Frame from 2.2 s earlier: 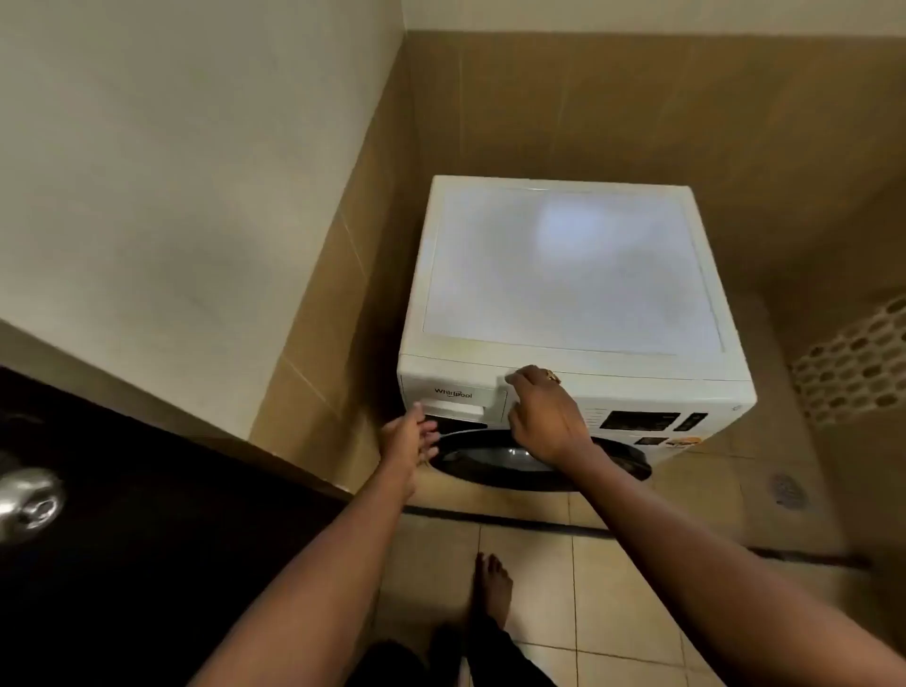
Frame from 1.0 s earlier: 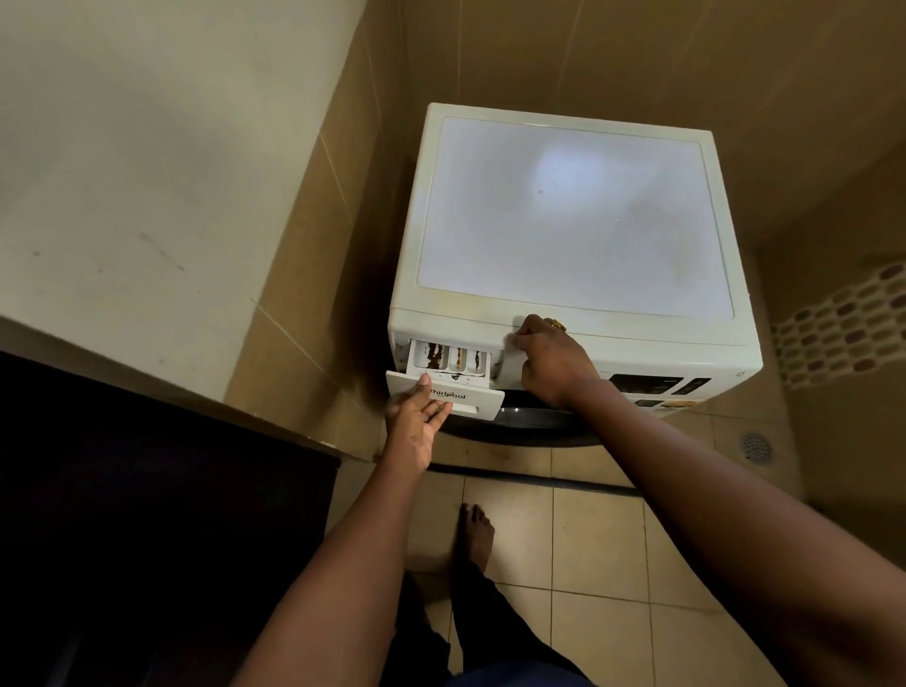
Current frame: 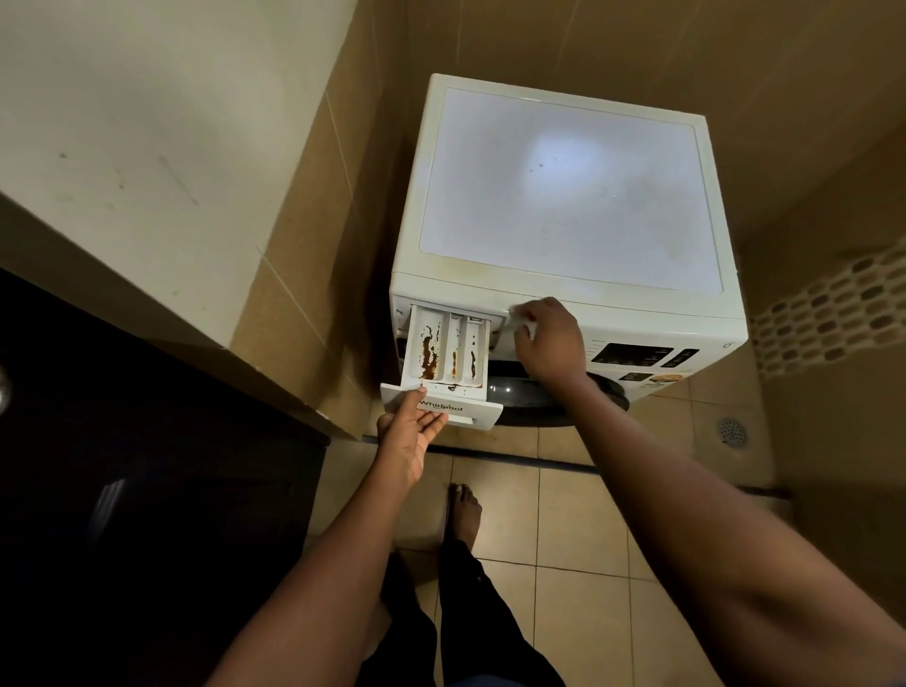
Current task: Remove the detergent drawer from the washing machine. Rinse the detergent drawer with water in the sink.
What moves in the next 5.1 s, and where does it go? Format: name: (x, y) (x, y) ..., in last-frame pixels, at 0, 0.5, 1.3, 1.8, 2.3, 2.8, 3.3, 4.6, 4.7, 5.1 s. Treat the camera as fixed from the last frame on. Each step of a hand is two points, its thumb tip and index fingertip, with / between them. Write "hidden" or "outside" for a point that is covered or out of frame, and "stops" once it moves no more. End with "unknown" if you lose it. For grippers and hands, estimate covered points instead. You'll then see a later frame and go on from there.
white detergent drawer: (447, 353) (445, 353) (441, 355) (437, 379) (423, 426) (546, 440) (854, 548) outside outside outside
left hand: (428, 395)/(427, 397) (427, 394)/(426, 399) (423, 398)/(425, 400) (409, 436)/(416, 433) (364, 475)/(372, 479) (480, 422)/(480, 434) (838, 491)/(809, 494) outside outside outside
right hand: (524, 327)/(514, 318) (478, 321)/(486, 345) (479, 317)/(476, 346) (473, 345)/(467, 382) (480, 386)/(459, 403) (636, 479)/(606, 475) outside outside outside outside

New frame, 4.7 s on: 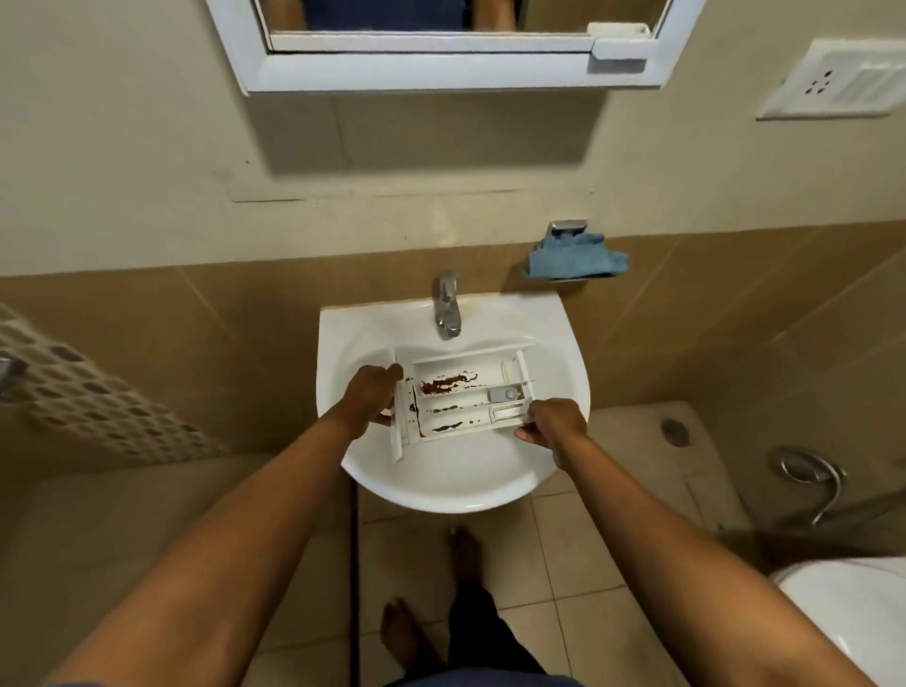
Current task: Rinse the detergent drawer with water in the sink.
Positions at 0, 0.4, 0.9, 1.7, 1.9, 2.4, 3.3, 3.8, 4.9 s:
left hand: (397, 371)/(403, 387) (410, 365)/(408, 379) (425, 371)/(412, 383) (415, 370)/(395, 356) (405, 354)/(401, 338) (446, 310)/(453, 269) (450, 296)/(457, 270) (455, 297)/(453, 273) (445, 307)/(445, 258)
right hand: (533, 415)/(525, 413) (519, 396)/(518, 402) (524, 403)/(526, 416) (494, 373)/(495, 379) (490, 360)/(488, 364) (501, 387)/(498, 386) (499, 377)/(495, 380) (500, 373)/(496, 375) (501, 358)/(496, 361)

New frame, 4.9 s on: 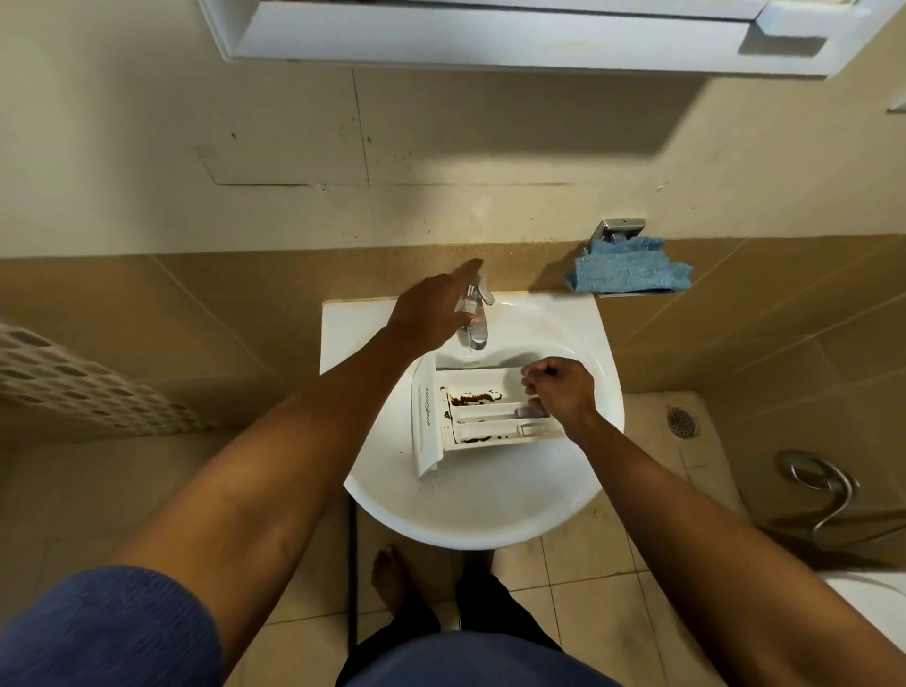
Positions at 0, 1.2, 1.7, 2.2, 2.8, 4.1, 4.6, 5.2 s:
left hand: (472, 316)/(475, 258) (445, 401)/(426, 414) (447, 402)/(434, 379) (434, 402)/(435, 373) (415, 398)/(427, 371) (407, 375)/(402, 362) (408, 380)/(410, 362) (409, 386)/(405, 359)
right hand: (530, 375)/(525, 377) (486, 331)/(461, 337) (503, 350)/(478, 358) (501, 359)/(484, 369) (463, 389)/(456, 393) (488, 388)/(477, 396) (482, 395)/(482, 402) (469, 412)/(477, 415)

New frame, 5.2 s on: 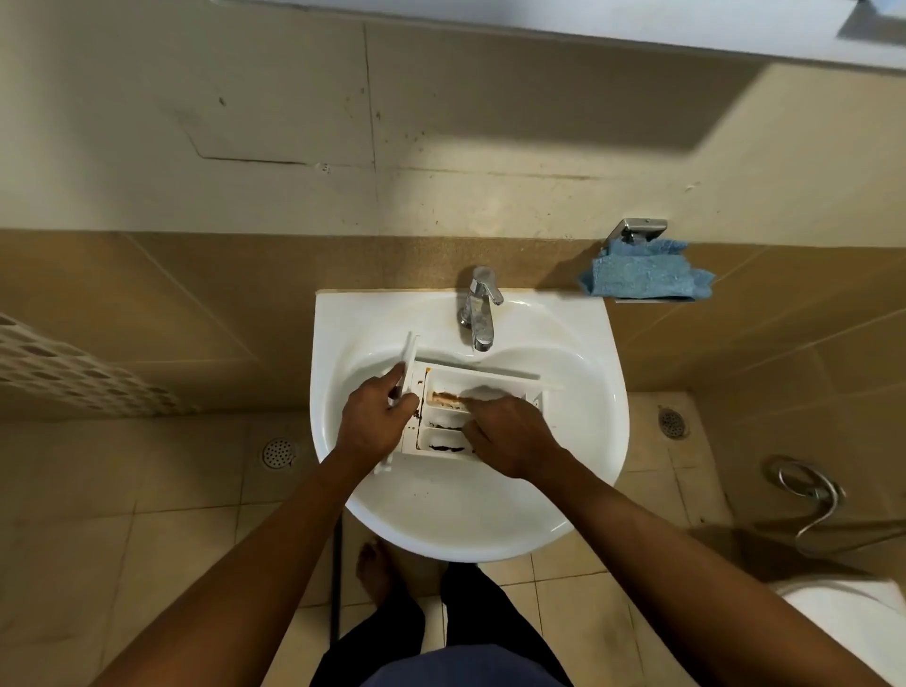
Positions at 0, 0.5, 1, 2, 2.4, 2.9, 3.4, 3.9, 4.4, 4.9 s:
left hand: (408, 389)/(404, 359) (415, 390)/(408, 362) (411, 391)/(406, 361) (427, 403)/(418, 370) (423, 400)/(413, 368) (414, 397)/(410, 369) stops
right hand: (471, 420)/(478, 422) (496, 373)/(489, 383) (489, 365)/(468, 346) (464, 373)/(447, 368) (462, 381)/(441, 377) (458, 409)/(431, 411) (472, 376)/(457, 376) (457, 406)/(443, 412) (469, 394)/(465, 407) (470, 400)/(457, 407)

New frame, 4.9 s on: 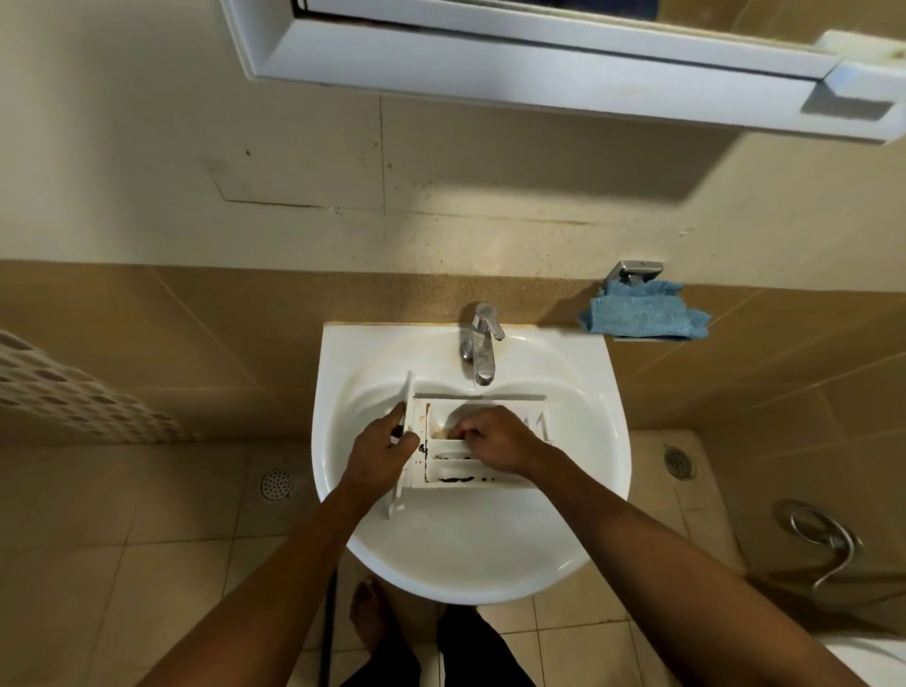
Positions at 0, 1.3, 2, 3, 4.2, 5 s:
white detergent drawer: (471, 445) (486, 456) (493, 458) stops
left hand: (411, 430)/(419, 400) (443, 439)/(445, 418) (444, 437)/(447, 427) (439, 432)/(435, 428) (439, 431)/(436, 427) (439, 430)/(435, 418)
right hand: (471, 434)/(457, 440) (493, 423)/(476, 427) (484, 447)/(475, 451) (502, 405)/(485, 393) (489, 441)/(467, 450) (502, 434)/(511, 458)

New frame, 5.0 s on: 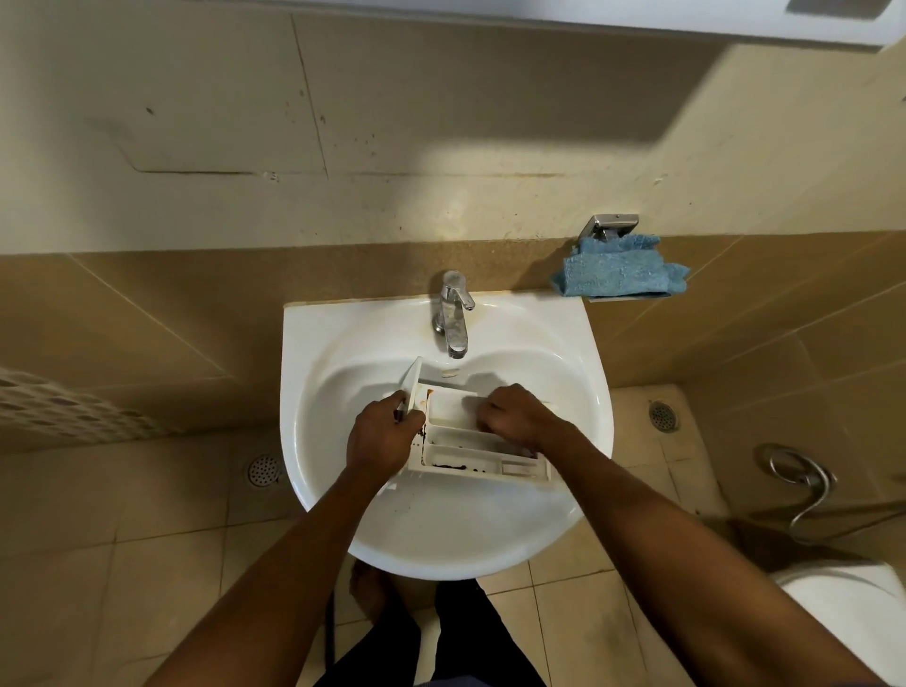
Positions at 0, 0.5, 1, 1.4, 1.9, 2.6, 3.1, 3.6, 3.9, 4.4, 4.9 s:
left hand: (414, 407)/(409, 395) (417, 408)/(417, 408) (413, 408)/(411, 397) (414, 407)/(408, 403) (413, 409)/(403, 407) (416, 409)/(412, 407) (413, 411)/(415, 415) (413, 411)/(420, 415) (416, 409)/(411, 396) stops
right hand: (480, 406)/(491, 430) (434, 405)/(448, 437) (454, 427)/(436, 423) (448, 433)/(437, 429) (463, 333)/(429, 339) (481, 362)/(450, 380) (479, 409)/(484, 422) (478, 403)/(487, 424) (478, 425)/(471, 432) (478, 413)/(470, 420) (461, 365)/(435, 369)

